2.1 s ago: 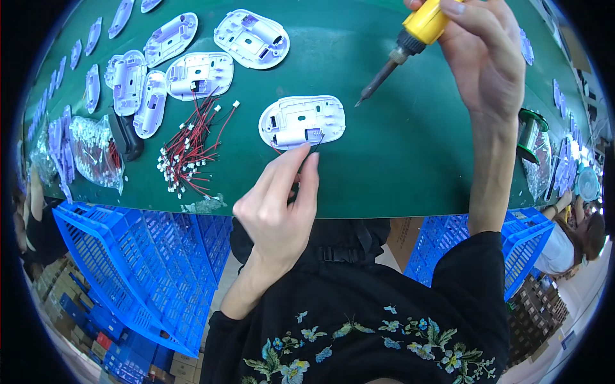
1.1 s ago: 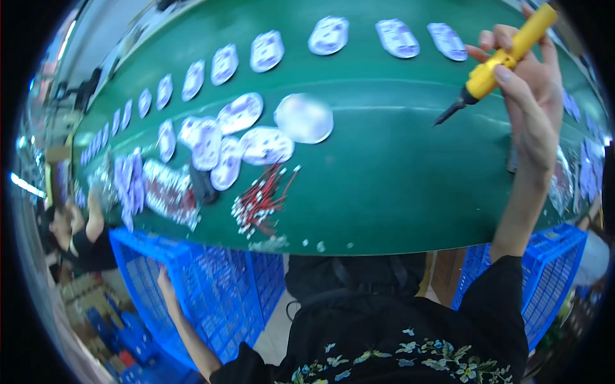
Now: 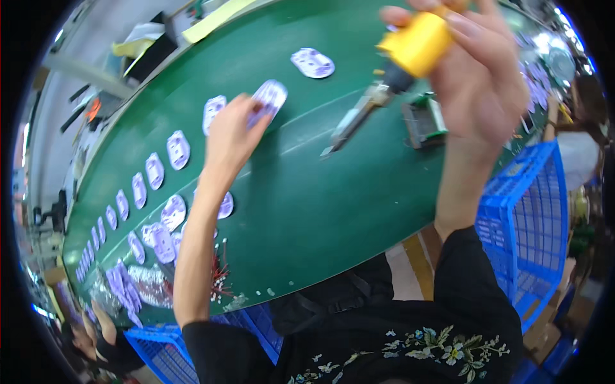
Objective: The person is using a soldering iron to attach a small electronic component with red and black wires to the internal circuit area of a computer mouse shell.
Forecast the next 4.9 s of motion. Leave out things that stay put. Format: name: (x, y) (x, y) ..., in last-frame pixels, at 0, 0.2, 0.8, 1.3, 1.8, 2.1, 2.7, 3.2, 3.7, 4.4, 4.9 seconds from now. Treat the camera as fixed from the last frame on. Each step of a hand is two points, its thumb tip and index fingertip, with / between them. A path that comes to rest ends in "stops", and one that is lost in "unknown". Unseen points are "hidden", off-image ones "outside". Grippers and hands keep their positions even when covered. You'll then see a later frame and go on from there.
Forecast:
yellow soldering iron: (415, 50) (295, 100) (228, 129) (229, 186) (221, 197) (228, 202) (254, 166) (247, 186) (249, 187) (244, 190) (228, 183)
lavender mouse shell: (266, 102) (257, 213) (253, 223) (250, 232) stops
red and black wire connector: (221, 258) (221, 258) (221, 258) (221, 258) (221, 258) (221, 258) (221, 258) (223, 249) (268, 279) (270, 273) (245, 249)
thin solder wire: hidden hidden (399, 139) (393, 86) (378, 60) hidden hidden hidden hidden (279, 120) (279, 120)
left hand: (259, 118)/(252, 112) (256, 227)/(253, 217) (288, 180)/(310, 145) (352, 65)/(355, 65) (350, 22)/(314, 30) outside/(279, 13) (202, 250)/(196, 249) (225, 251)/(221, 251) (260, 292)/(260, 283) (261, 271)/(259, 273) (244, 251)/(246, 246)
right hand: (438, 39)/outside (291, 75)/outside (209, 183)/(211, 105) (212, 195)/(210, 114) (213, 224)/(201, 154) (220, 220)/(207, 147) (246, 161)/(235, 105) (235, 191)/(220, 103) (230, 186)/(219, 99) (229, 194)/(216, 113) (209, 181)/(205, 126)

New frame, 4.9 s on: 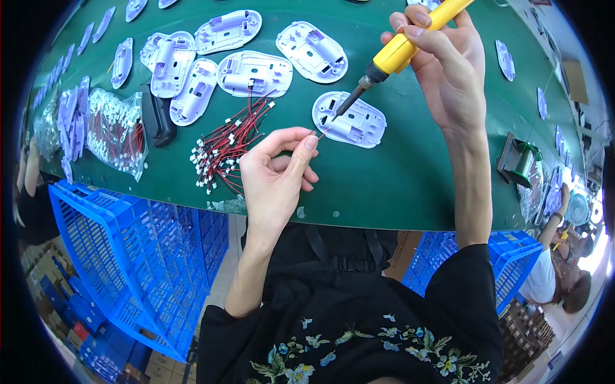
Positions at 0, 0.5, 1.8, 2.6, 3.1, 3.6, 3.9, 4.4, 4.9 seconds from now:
yellow soldering iron: (396, 53) (375, 56) (371, 54) (434, 72) (420, 80) (410, 77) (408, 78) stops
red and black wire connector: (315, 137) (310, 128) hidden (310, 126) (318, 157) (322, 166) (322, 167) (325, 166) hidden
right hand: (402, 31)/outside (377, 35)/outside (381, 32)/outside (449, 56)/(475, 2) (431, 60)/(455, 4) (413, 55)/(441, 8) (413, 57)/(439, 8) stops

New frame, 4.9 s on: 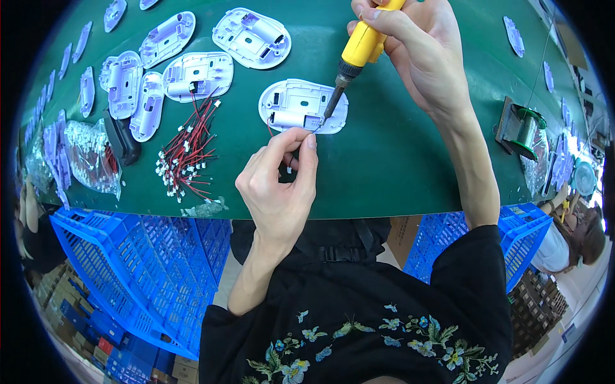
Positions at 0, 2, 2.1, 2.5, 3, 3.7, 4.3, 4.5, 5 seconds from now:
yellow soldering iron: (362, 44) hidden hidden hidden hidden (387, 28) (323, 30) (316, 30) (309, 34)
lavender mouse shell: hidden hidden hidden outside (461, 12) (312, 113) stops
red and black wire connector: hidden hidden hidden hidden hidden hidden (164, 150) (165, 135) (191, 128)

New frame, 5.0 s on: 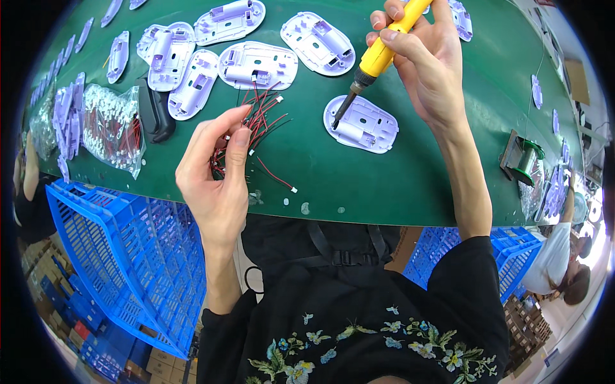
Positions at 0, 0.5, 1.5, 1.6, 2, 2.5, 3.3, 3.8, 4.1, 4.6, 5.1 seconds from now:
yellow soldering iron: (378, 57) (375, 58) (374, 58) (374, 58) (377, 56) (400, 53) (425, 73) (416, 77) (416, 74) (412, 76) (412, 78)
red and black wire connector: (248, 115) (313, 148) (319, 134) (319, 134) (320, 132) (321, 133) (319, 136) (328, 137) (326, 142) (334, 149) (342, 175)
left hand: (247, 129)/(244, 112) (307, 158)/(306, 147) (311, 140)/(308, 138) (311, 140)/(309, 138) (311, 139)/(309, 137) (313, 140)/(310, 137) (291, 150)/(305, 138) (326, 161)/(338, 150) (332, 165)/(340, 152) (358, 164)/(361, 154) (360, 162)/(362, 154)

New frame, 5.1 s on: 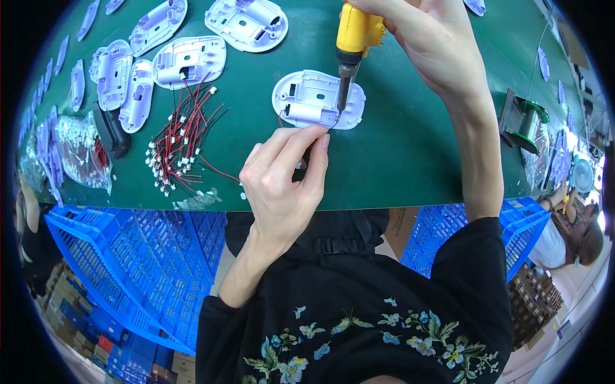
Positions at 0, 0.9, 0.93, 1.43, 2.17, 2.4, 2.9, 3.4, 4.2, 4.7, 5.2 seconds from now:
yellow soldering iron: (354, 30) (351, 33) (352, 34) (349, 36) (378, 22) (383, 22) outside (517, 14) hidden hidden (490, 2)
lavender mouse shell: (318, 100) (318, 100) (318, 100) (318, 100) (318, 100) (318, 100) (315, 102) (73, 274) hidden hidden hidden
lavender mouse shell: hidden hidden hidden hidden hidden hidden hidden hidden outside outside (332, 92)
left hand: (319, 142)/(319, 133) (319, 144)/(319, 135) (320, 144)/(319, 135) (319, 143)/(319, 135) (322, 143)/(321, 132) (320, 143)/(320, 134) (290, 135)/(302, 111) (82, 281)/(76, 280) (85, 54)/(83, 43) outside (237, 112)/(221, 96)

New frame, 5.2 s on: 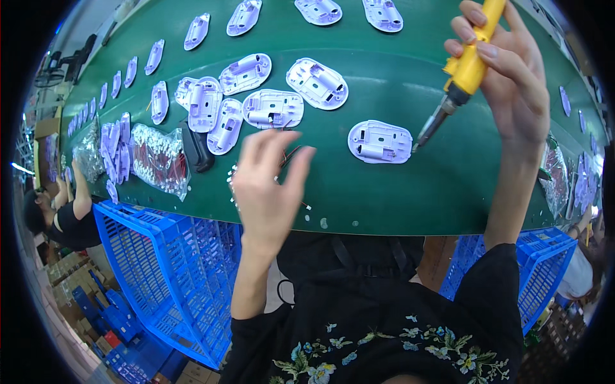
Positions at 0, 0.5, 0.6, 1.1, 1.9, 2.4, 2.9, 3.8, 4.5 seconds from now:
yellow soldering iron: (469, 70) (404, 80) (396, 83) (382, 84) (378, 86) (378, 85) (377, 83) (378, 85) (385, 81)
red and black wire connector: hidden (265, 138) (265, 139) (326, 180) (342, 178) (343, 173) (349, 164) (345, 153) (344, 152)
left hand: (314, 150)/(303, 138) (277, 125)/(263, 132) (279, 125)/(266, 129) (317, 186)/(309, 178) (335, 183)/(333, 179) (339, 179)/(336, 173) (339, 165)/(337, 158) (338, 153)/(333, 148) (338, 153)/(331, 146)
right hand: (479, 59)/outside (401, 62)/outside (390, 64)/outside (371, 69)/(387, 6) (376, 63)/(386, 1) unknown

